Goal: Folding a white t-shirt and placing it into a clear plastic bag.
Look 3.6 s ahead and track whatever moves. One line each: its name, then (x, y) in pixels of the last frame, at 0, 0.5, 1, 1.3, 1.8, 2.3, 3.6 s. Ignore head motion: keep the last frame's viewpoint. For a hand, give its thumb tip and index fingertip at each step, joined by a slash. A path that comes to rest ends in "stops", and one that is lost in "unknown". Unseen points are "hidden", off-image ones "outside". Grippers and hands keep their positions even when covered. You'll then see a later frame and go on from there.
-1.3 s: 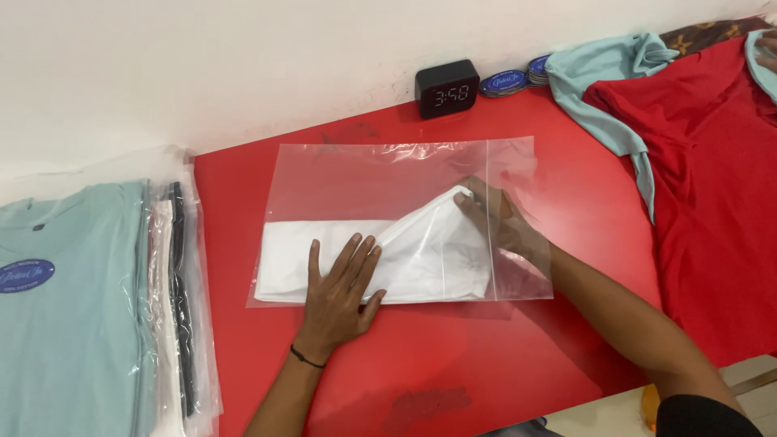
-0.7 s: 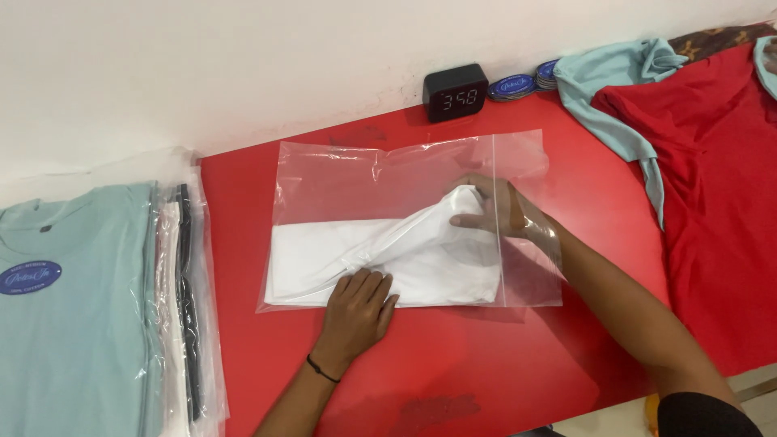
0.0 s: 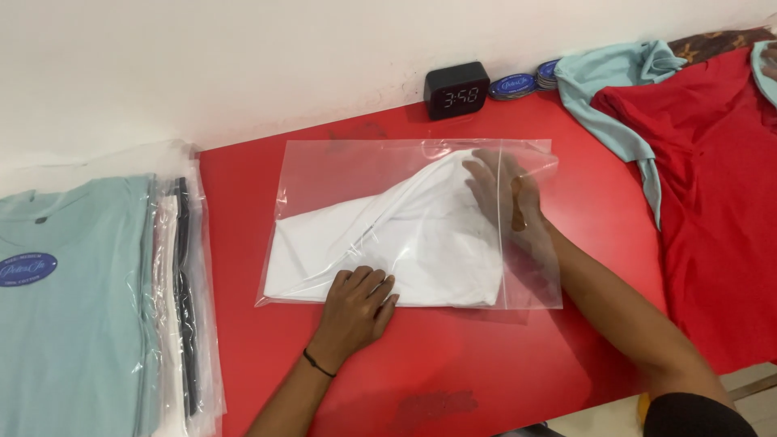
white t-shirt: (391, 245) (392, 245) (385, 247) (394, 262) (391, 259) (389, 253) (394, 242)
clear plastic bag: (412, 222) (410, 225) (408, 228) (419, 254) (413, 256) (412, 256) (416, 251)
left hand: (396, 296)/(394, 282) (397, 300)/(396, 284) (379, 285)/(374, 280) (355, 273)/(351, 273) (355, 274)/(351, 273) (358, 274)/(353, 269) (369, 269)/(350, 235)
right hand: (491, 184)/(487, 159) (424, 240)/(418, 232) (403, 243)/(379, 237) (417, 260)/(396, 244) (377, 229)/(365, 198) (365, 217)/(351, 186) (477, 259)/(492, 206)

